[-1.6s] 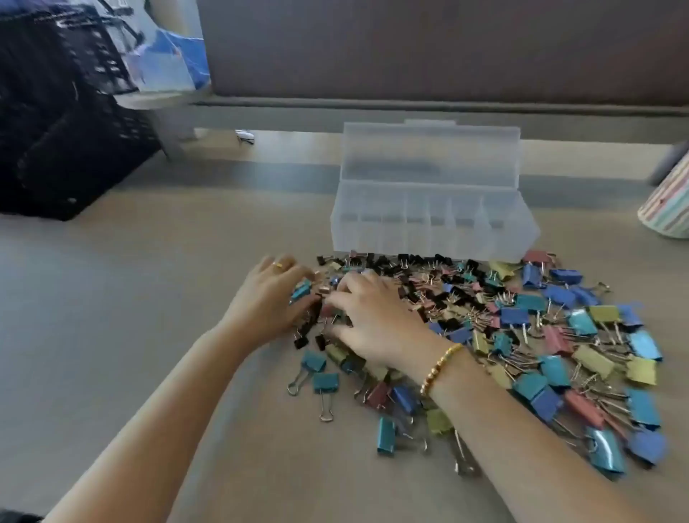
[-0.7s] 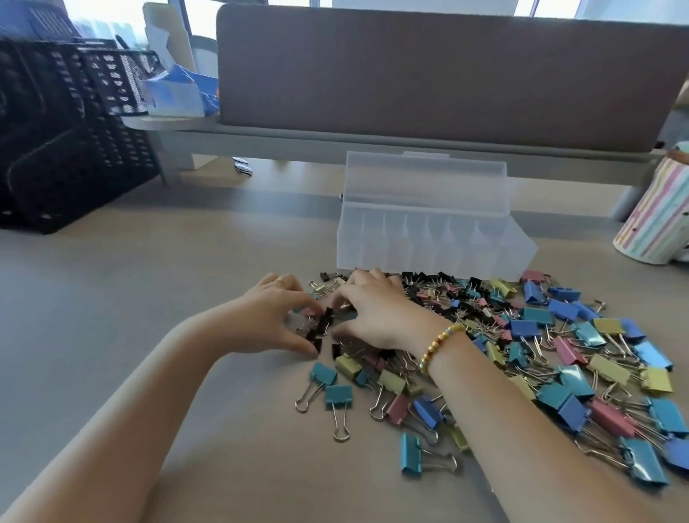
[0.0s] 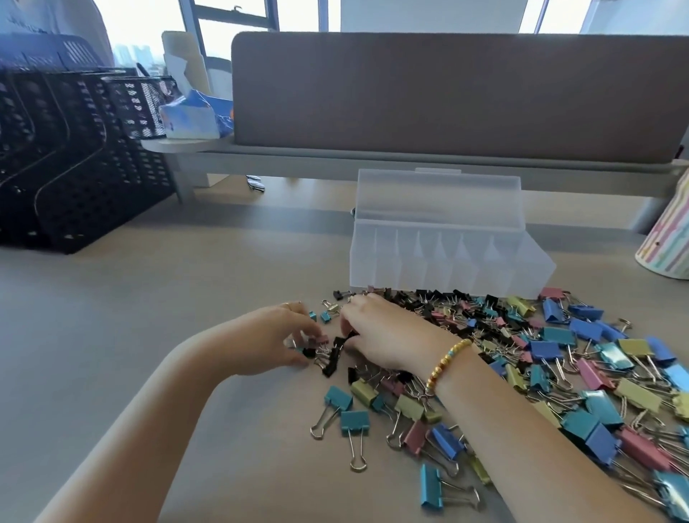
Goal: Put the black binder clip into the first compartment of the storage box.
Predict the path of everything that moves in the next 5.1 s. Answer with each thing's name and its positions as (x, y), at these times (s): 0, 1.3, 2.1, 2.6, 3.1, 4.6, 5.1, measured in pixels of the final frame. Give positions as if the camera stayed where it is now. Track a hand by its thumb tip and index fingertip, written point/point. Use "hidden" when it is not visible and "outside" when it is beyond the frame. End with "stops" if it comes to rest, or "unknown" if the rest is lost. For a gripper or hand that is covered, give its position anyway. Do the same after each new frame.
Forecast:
bunch of small, mostly black binder clips: (308, 350) (310, 278) (315, 321) (319, 345) (312, 283) (362, 295) (357, 294)
bunch of small, mostly black binder clips: (343, 340) (365, 291) hidden hidden (384, 284) (375, 295) (373, 290)
left hand: (315, 355)/(333, 331) (306, 271)/(321, 281) (333, 355)/(328, 323) (329, 343)/(324, 330) (308, 269)/(316, 271) (365, 285)/(366, 310) (352, 289)/(352, 304)
right hand: (343, 333)/(341, 324) (369, 288)/(354, 284) (332, 355)/(337, 323) (334, 331)/(343, 319) (380, 277)/(380, 280) (374, 285)/(369, 290) (366, 288)/(362, 300)

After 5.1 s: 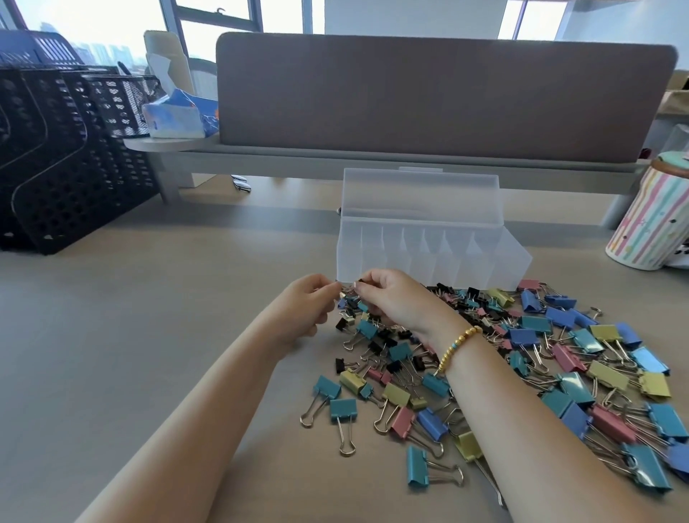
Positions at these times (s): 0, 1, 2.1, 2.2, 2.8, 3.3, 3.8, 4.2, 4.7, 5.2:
bunch of small, mostly black binder clips: (343, 288) hidden hidden hidden (298, 283) (299, 280) (300, 276) (301, 274) hidden hidden
bunch of small, mostly black binder clips: (360, 284) hidden (342, 296) (343, 296) (390, 270) (367, 280) (375, 272) (381, 265) (379, 294) hidden
left hand: (339, 283)/(339, 298) (327, 303)/(321, 271) (328, 296)/(323, 286) (330, 291)/(327, 288) (306, 252)/(311, 258) (327, 293)/(316, 285) (321, 287)/(311, 287) (302, 262)/(308, 262) (347, 303)/(355, 286) (340, 305)/(334, 300)
right hand: (352, 282)/(348, 294) (348, 317)/(356, 286) (339, 301)/(351, 284) (349, 300)/(350, 283) (383, 250)/(388, 261) (357, 272)/(348, 269) (343, 291)/(348, 284) (371, 252)/(378, 262) (386, 282)/(375, 288) (374, 312)/(374, 291)

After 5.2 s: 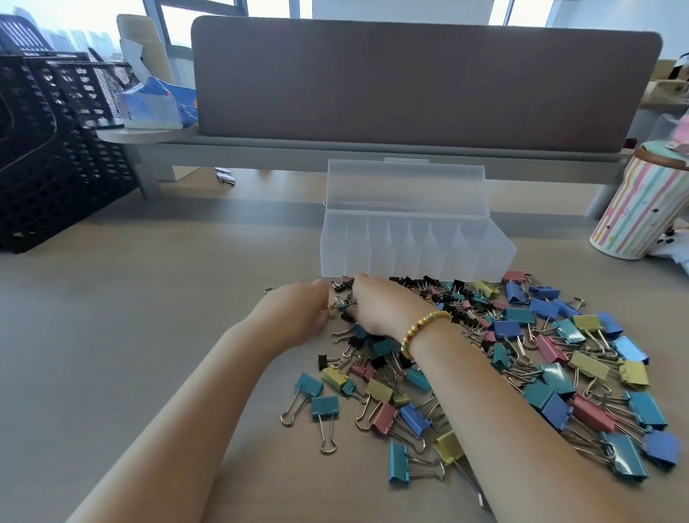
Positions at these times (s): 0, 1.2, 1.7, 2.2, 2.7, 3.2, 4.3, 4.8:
bunch of small, mostly black binder clips: hidden (303, 292) (312, 312) (320, 332) (325, 327) (297, 297) (318, 325) (328, 314)
bunch of small, mostly black binder clips: hidden (382, 275) (372, 309) (378, 335) hidden hidden (403, 296) (399, 294)
left hand: (324, 300)/(318, 295) (315, 262)/(326, 262) (337, 363)/(333, 341) (333, 338)/(327, 323) (326, 326)/(318, 315) (313, 266)/(318, 281) (330, 323)/(316, 306) (312, 312)/(307, 306)
right hand: (359, 306)/(359, 285) (367, 258)/(366, 258) (344, 324)/(375, 327) (365, 354)/(365, 336) (358, 334)/(362, 326) (344, 334)/(358, 323) (388, 279)/(395, 278) (385, 278)/(391, 279)

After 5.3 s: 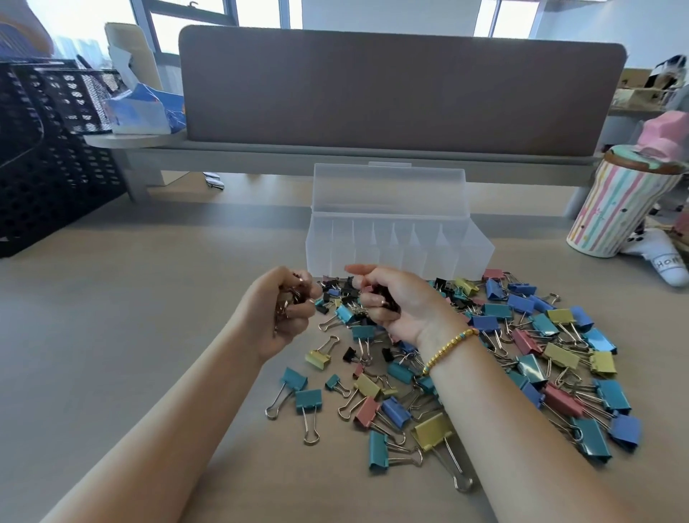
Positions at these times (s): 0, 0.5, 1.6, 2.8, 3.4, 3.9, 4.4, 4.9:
bunch of small, mostly black binder clips: (289, 301) (319, 332) (331, 311) hidden (323, 297) (316, 293) (273, 229) (292, 196)
bunch of small, mostly black binder clips: (383, 297) hidden (398, 319) hidden hidden hidden (380, 230) (330, 221)
left hand: (302, 285)/(306, 283) (354, 339)/(338, 349) (345, 293)/(339, 310) (349, 346)/(343, 335) (336, 291)/(341, 301) (310, 265)/(330, 281) (272, 217)/(273, 218) (284, 191)/(288, 188)
right hand: (364, 287)/(346, 275) (356, 301)/(357, 315) (373, 290)/(381, 313) (392, 382)/(390, 373) (372, 363)/(383, 355) (368, 309)/(367, 324) (375, 204)/(374, 219) (340, 178)/(323, 196)

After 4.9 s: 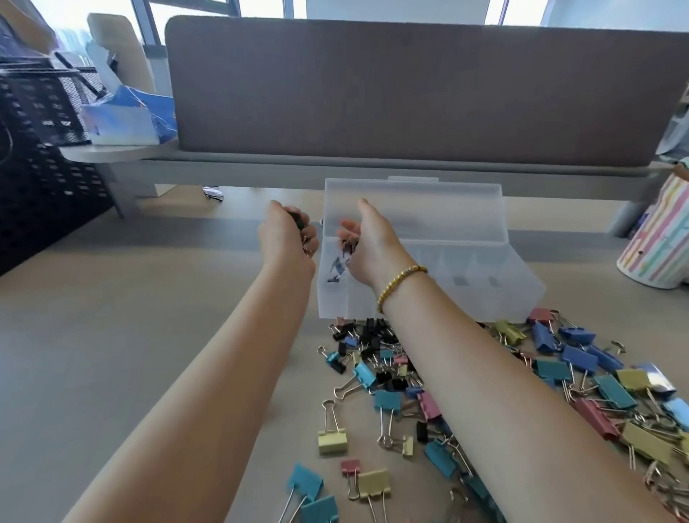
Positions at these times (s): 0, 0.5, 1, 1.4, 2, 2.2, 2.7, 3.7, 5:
bunch of small, mostly black binder clips: (300, 226) (332, 223) (334, 277) stops
bunch of small, mostly black binder clips: (346, 253) (334, 279) stops
handful of small black binder clips: hidden hidden hidden hidden hidden (380, 341) (372, 346) (361, 347) hidden
left hand: (290, 217)/(295, 217) (310, 208)/(327, 212) (337, 219)/(328, 195) (339, 308)/(336, 311) (339, 358)/(338, 353) (350, 354)/(350, 321) (339, 377)/(349, 313) (331, 332)/(332, 329) (332, 367)/(345, 326)
right hand: (357, 201)/(336, 224) (387, 223)/(368, 215) (384, 227)/(372, 218) (369, 294)/(358, 301) (386, 354)/(378, 331) (367, 370)/(368, 312) (349, 385)/(358, 317) (374, 336)/(358, 324) (359, 339)/(368, 323)

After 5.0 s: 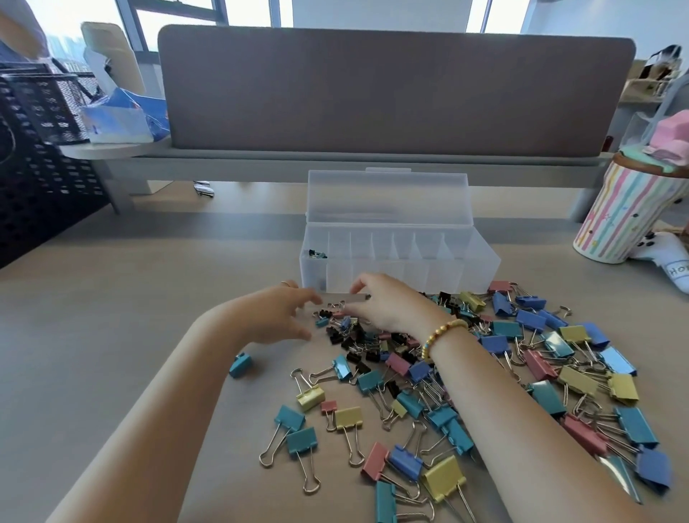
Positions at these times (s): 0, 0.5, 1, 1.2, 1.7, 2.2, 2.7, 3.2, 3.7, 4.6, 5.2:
handful of small mixed binder clips: (323, 318) (323, 316) (317, 278) (296, 272) (296, 279) (297, 287) (297, 294) (300, 300) hidden hidden hidden
handful of small black binder clips: hidden (352, 313) (352, 291) (352, 281) hidden hidden hidden (391, 265) (402, 301) hidden hidden
small pink binder clip: (328, 407) (328, 407) (328, 407) (328, 407) (328, 407) (328, 407) (328, 407) (328, 407) (328, 407) (347, 393) (345, 380)
left hand: (315, 333)/(327, 299) (324, 309)/(323, 305) (319, 290)/(317, 292) (308, 277)/(308, 273) (340, 336)/(316, 294) (321, 302)/(312, 293) (306, 278)/(305, 278) (302, 263)/(318, 272) (352, 336)/(350, 344) (349, 389)/(359, 371) (350, 389)/(343, 373)
right hand: (338, 306)/(347, 295) (336, 322)/(348, 307) (359, 307)/(352, 299) (349, 278)/(344, 289) (335, 303)/(363, 316) (338, 313)/(350, 300) (342, 300)/(351, 303) (382, 234)/(386, 255) (388, 271)/(384, 282) (394, 382)/(388, 371) (395, 384)/(390, 379)

